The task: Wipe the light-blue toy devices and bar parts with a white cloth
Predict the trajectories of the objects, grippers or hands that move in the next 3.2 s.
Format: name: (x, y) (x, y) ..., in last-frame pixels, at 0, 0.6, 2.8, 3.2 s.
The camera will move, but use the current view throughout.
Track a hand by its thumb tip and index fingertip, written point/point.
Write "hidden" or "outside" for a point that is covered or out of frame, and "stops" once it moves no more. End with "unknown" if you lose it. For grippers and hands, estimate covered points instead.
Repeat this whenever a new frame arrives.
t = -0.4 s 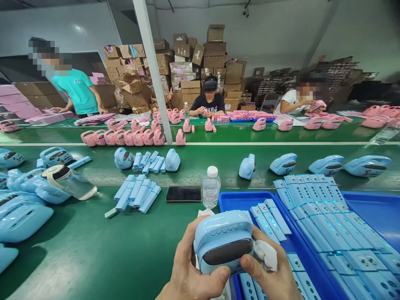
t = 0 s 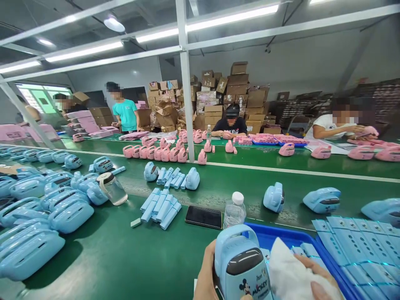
light-blue toy speaker with handle: (242, 267) (235, 261) (234, 268) (250, 279)
white wiping cloth: (281, 284) (253, 253) hidden hidden
left hand: outside/(229, 237) (249, 292)/(226, 239) (248, 296)/(199, 228) (230, 293)/(229, 249)

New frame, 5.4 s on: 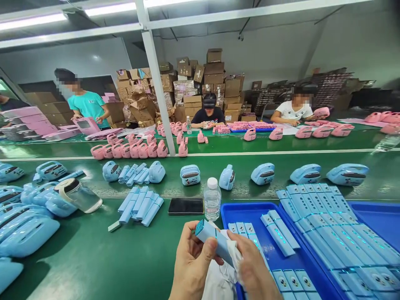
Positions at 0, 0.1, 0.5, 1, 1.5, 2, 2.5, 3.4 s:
white wiping cloth: (234, 254) (237, 256) (243, 260) (250, 265) (247, 259) (273, 246) (291, 237) (265, 254)
light-blue bar part: (217, 242) (218, 241) (229, 258) (218, 262) (223, 254) (184, 195) (201, 177) (205, 181)
light-blue bar part: (277, 235) (277, 235) (277, 235) (277, 235) (277, 235) (277, 235) (277, 235) (243, 255)
left hand: (215, 236)/(209, 231) (221, 238)/(213, 235) (227, 260)/(226, 240) (220, 238)/(218, 241) (226, 251)/(221, 242) (189, 188)/(187, 192) (202, 176)/(199, 173) (245, 262)/(238, 232)
right hand: (244, 255)/(231, 235) (234, 261)/(229, 242) unknown

